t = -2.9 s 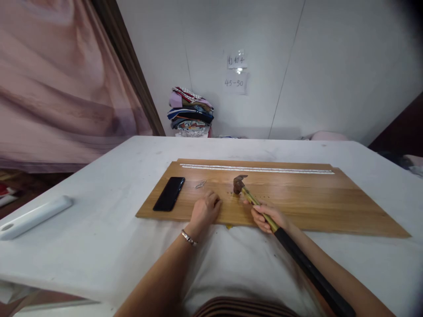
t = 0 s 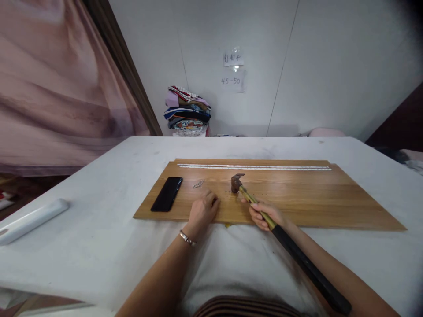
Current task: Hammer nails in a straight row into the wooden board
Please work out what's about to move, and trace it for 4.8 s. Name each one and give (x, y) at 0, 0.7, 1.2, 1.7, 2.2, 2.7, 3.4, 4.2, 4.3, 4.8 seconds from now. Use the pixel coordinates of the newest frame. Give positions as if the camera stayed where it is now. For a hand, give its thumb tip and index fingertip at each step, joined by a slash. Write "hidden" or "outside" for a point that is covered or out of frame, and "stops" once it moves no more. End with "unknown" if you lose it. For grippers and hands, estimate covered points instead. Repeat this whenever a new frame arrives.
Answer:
left hand: (217, 200)/(216, 203) (217, 200)/(216, 203) (217, 201)/(217, 204) (217, 200)/(217, 203) (217, 200)/(217, 203) (217, 200)/(217, 203) (217, 200)/(217, 203) (219, 200)/(220, 195) (218, 199)/(221, 196) (254, 183)/(257, 189)
right hand: (252, 206)/(243, 202) (253, 205)/(243, 201) (252, 207)/(242, 203) (252, 206)/(243, 202) (253, 205)/(244, 201) (252, 206)/(243, 202) (253, 206)/(244, 202) (252, 207)/(243, 203) (253, 207)/(244, 203) (259, 196)/(253, 196)

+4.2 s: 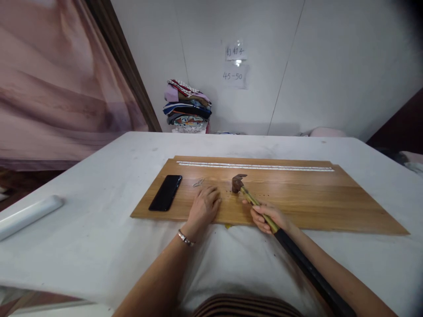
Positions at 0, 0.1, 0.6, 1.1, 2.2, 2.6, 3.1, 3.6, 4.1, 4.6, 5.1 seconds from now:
claw hammer with yellow and black handle: (272, 225) (272, 225) (275, 218) (256, 201) (203, 222) stops
left hand: (219, 199)/(221, 195) (219, 199)/(221, 196) (257, 184)/(260, 190) (273, 170)/(273, 177) (231, 186)/(230, 197) stops
right hand: (254, 208)/(245, 203) (255, 208)/(245, 204) (262, 197)/(255, 197) (263, 195)/(256, 182) (267, 191)/(263, 191) stops

